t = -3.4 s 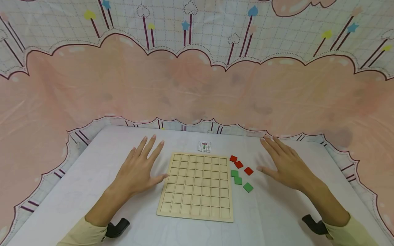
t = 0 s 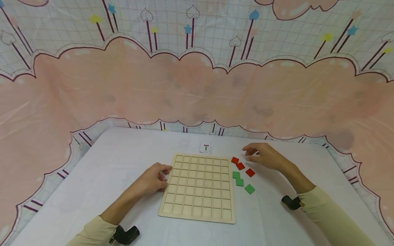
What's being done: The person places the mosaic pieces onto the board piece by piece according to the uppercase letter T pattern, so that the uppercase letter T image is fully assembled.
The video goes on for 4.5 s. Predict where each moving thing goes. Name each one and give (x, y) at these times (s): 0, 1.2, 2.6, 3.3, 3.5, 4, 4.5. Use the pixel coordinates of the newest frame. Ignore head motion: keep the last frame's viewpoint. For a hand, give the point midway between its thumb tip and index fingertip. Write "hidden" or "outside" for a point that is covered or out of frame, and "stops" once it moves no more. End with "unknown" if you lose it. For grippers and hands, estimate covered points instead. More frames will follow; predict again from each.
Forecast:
right hand: (240, 155) (232, 158) stops

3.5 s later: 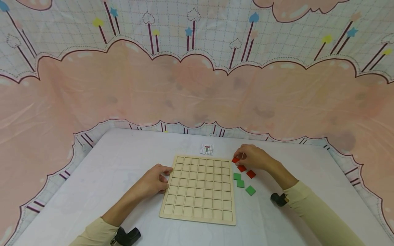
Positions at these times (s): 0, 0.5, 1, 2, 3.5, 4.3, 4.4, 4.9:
red square tile: (236, 160) (236, 160) (237, 159) (233, 156) (219, 159) (210, 160) (209, 161) (205, 161)
right hand: (231, 162) (231, 162) (233, 161) (228, 159) (214, 160) (206, 162) (205, 162) (201, 162)

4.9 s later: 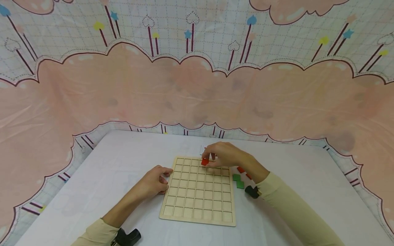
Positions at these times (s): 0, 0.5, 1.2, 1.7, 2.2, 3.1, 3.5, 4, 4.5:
red square tile: (205, 162) (201, 163) (196, 167) (194, 168) stops
right hand: (201, 163) (197, 164) (191, 168) (190, 169) (190, 168) (207, 164) (213, 165) (222, 167) (232, 170)

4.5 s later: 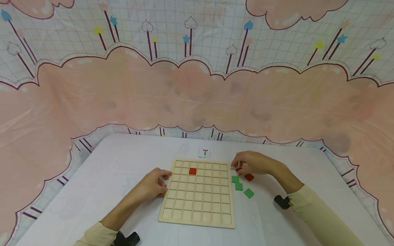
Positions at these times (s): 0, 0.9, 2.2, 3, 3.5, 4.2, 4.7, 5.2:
red square tile: (239, 171) (240, 171) (240, 171) (237, 168) (234, 167) (225, 166) (218, 166) (213, 166)
right hand: (230, 172) (237, 171) (236, 172) (234, 170) (229, 169) (221, 168) (214, 168) (209, 168)

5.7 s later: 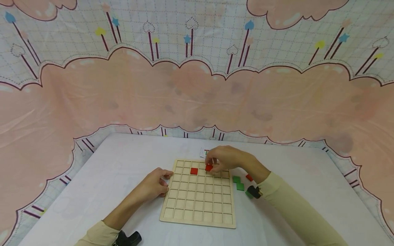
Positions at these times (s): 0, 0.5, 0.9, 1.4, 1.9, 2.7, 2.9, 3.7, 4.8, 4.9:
red square tile: (209, 167) (205, 169) (203, 171) stops
right hand: (204, 169) (200, 171) (198, 172) (198, 172) (198, 172) (206, 170) (210, 170) (225, 170) (243, 177) (244, 178)

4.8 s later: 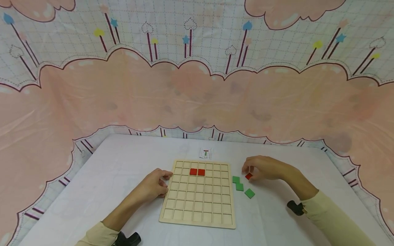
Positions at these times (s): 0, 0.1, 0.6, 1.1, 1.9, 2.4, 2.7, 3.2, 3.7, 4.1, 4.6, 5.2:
red square tile: (249, 176) (249, 176) (250, 177) (250, 176) (248, 176) (248, 175) (248, 176) (246, 175) (241, 171) (236, 170) (230, 169) (224, 168)
right hand: (242, 177) (243, 178) (247, 176) (246, 177) (244, 177) (244, 177) (245, 177) (242, 176) (237, 174) (232, 173) (225, 172) (220, 171)

